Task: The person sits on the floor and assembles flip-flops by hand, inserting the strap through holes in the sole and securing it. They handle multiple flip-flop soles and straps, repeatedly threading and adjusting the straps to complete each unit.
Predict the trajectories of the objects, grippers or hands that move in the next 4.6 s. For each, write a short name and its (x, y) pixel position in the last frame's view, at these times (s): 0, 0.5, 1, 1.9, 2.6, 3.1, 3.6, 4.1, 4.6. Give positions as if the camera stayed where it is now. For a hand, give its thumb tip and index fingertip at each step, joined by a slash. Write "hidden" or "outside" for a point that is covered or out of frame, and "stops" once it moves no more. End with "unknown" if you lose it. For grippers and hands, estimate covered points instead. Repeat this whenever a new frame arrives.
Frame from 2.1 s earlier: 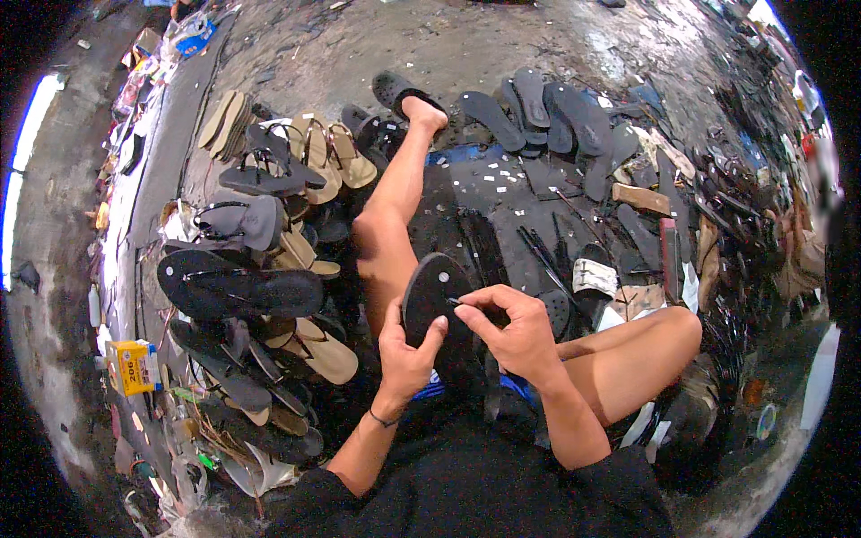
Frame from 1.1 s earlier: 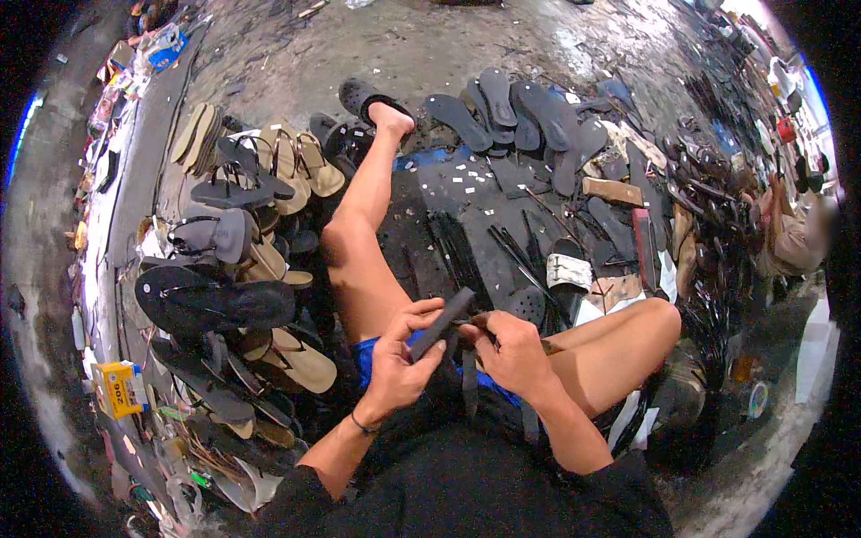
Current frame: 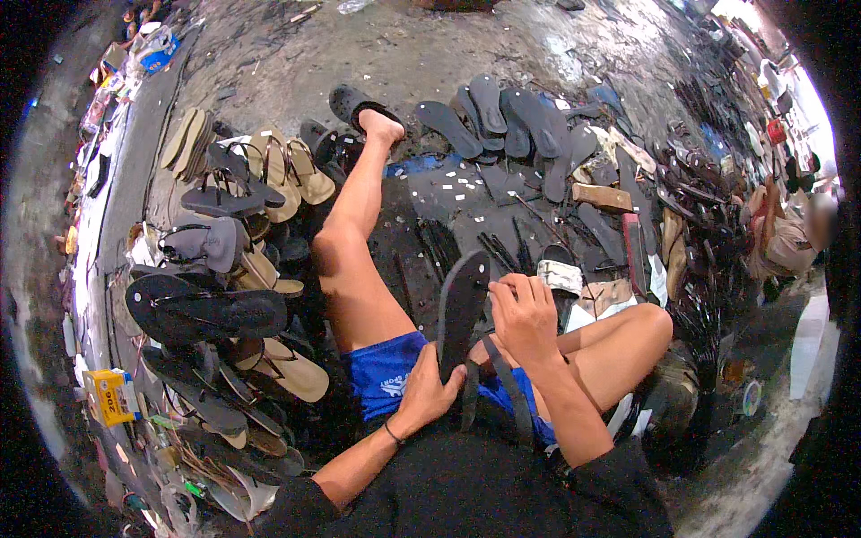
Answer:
black flip-flop sole: (460, 316) (420, 258) (431, 260) (449, 275) (363, 317) (420, 355) (414, 291) (469, 281) (377, 164)
black flip-flop strap: (488, 288) (483, 236) (479, 228) (490, 218) (403, 345) (449, 345) (441, 279) (478, 256) (372, 146)
left hand: (462, 367)/(444, 341) (438, 321)/(423, 290) (448, 328)/(434, 299) (446, 333)/(442, 296) (328, 303)/(323, 286) (427, 351)/(421, 315) (409, 318)/(397, 293) (470, 308)/(464, 278) (377, 169)/(368, 155)
right hand: (497, 297)/(499, 289) (465, 321)/(472, 317) (462, 324)/(472, 319) (465, 329)/(460, 310) (479, 298)/(474, 286) (443, 345)/(448, 336) (489, 303)/(502, 265) (505, 255)/(499, 239) (443, 203)/(446, 197)

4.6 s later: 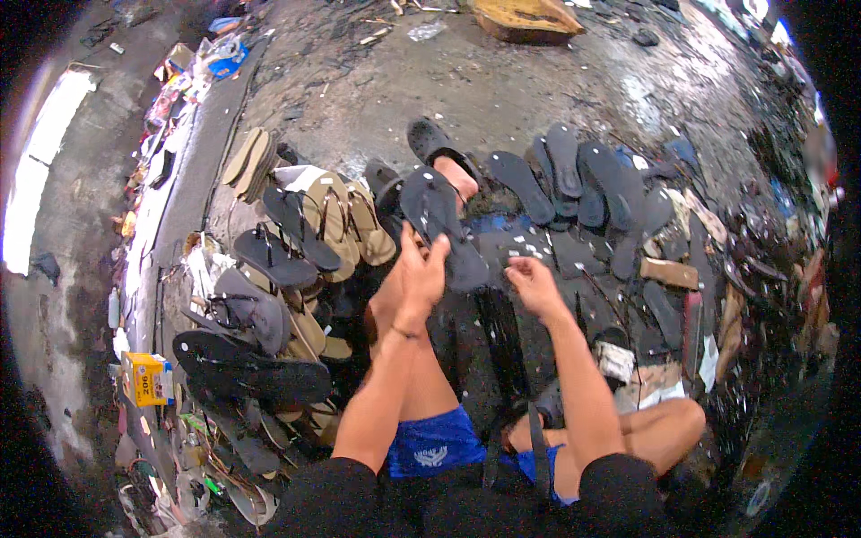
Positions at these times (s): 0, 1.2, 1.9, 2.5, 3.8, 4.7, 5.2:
black flip-flop sole: (441, 229) (405, 169) stops
black flip-flop sole: (522, 186) (498, 293) (416, 340) (388, 376) (426, 456) (431, 427) (435, 442)
black flip-flop strap: hidden hidden hidden hidden (475, 404) (445, 412) (462, 424)
left hand: (441, 240)/(433, 220) (486, 358)/(477, 327) (413, 402)/(397, 373) (444, 357)/(431, 329) (460, 359)/(456, 334) (430, 420)/(418, 394) (438, 430)/(432, 415)
right hand: (507, 272)/(511, 264) (498, 357)/(503, 345) (466, 379)/(465, 377) (501, 336)/(501, 327) (485, 403)/(476, 388) (445, 419)/(454, 408) (448, 424)/(456, 416)

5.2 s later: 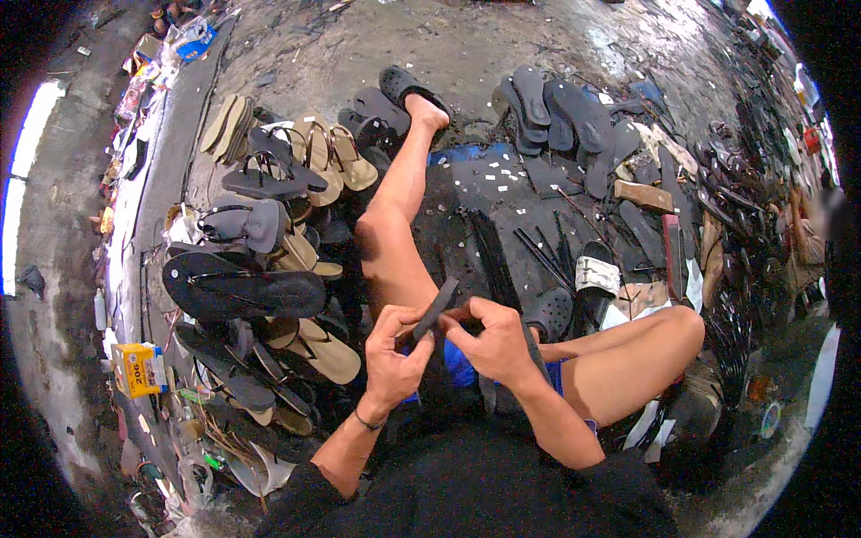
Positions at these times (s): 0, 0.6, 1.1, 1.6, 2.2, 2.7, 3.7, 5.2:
black flip-flop sole: (435, 343) (454, 333) (486, 317) (430, 256) (452, 240) (461, 255) (446, 339) (507, 285)
black flip-flop strap: (460, 323) (481, 327) (517, 292) (461, 206) (500, 230) (500, 238) (477, 337) (537, 262)
left hand: (437, 331)/(428, 314) (455, 337)/(454, 311) (467, 371)/(457, 342) (439, 318)/(426, 287) (469, 309)/(455, 275) (466, 313)/(457, 282) (451, 347)/(445, 326) (472, 341)/(476, 307)
right hand: (446, 323)/(453, 316) (473, 329)/(478, 319) (519, 301)/(525, 296) (495, 320)/(496, 311) (488, 305)/(498, 297) (480, 310)/(486, 300) (479, 342)/(484, 334) (539, 248)/(553, 232)

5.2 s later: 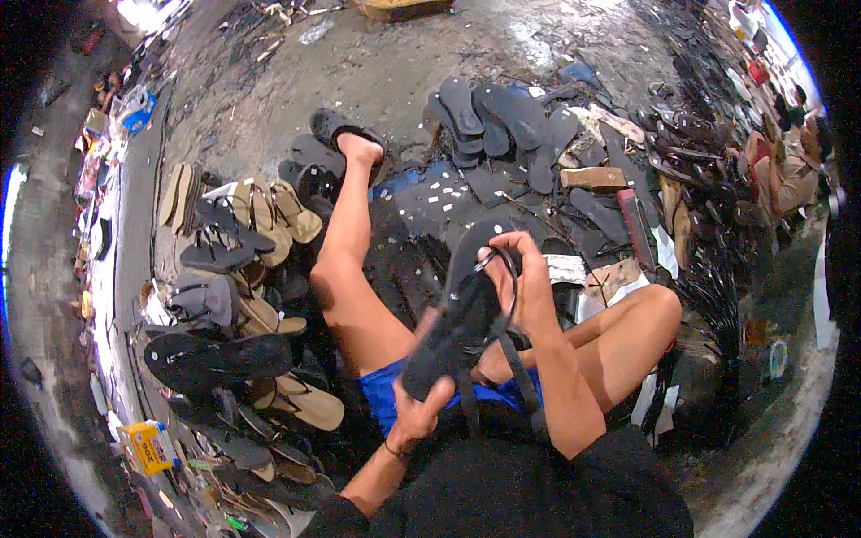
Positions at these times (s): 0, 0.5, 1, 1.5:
black flip-flop sole: (457, 309) (469, 311) (410, 225) (316, 152)
black flip-flop strap: (484, 280) (474, 270) (406, 209) (313, 144)
left hand: (435, 370)/(434, 336) (460, 344)/(458, 325) (419, 233)/(400, 217) (332, 162)/(299, 154)
right hand: (484, 264)/(495, 246) (457, 262)/(459, 244) (450, 245)/(443, 241) (507, 142)/(525, 127)

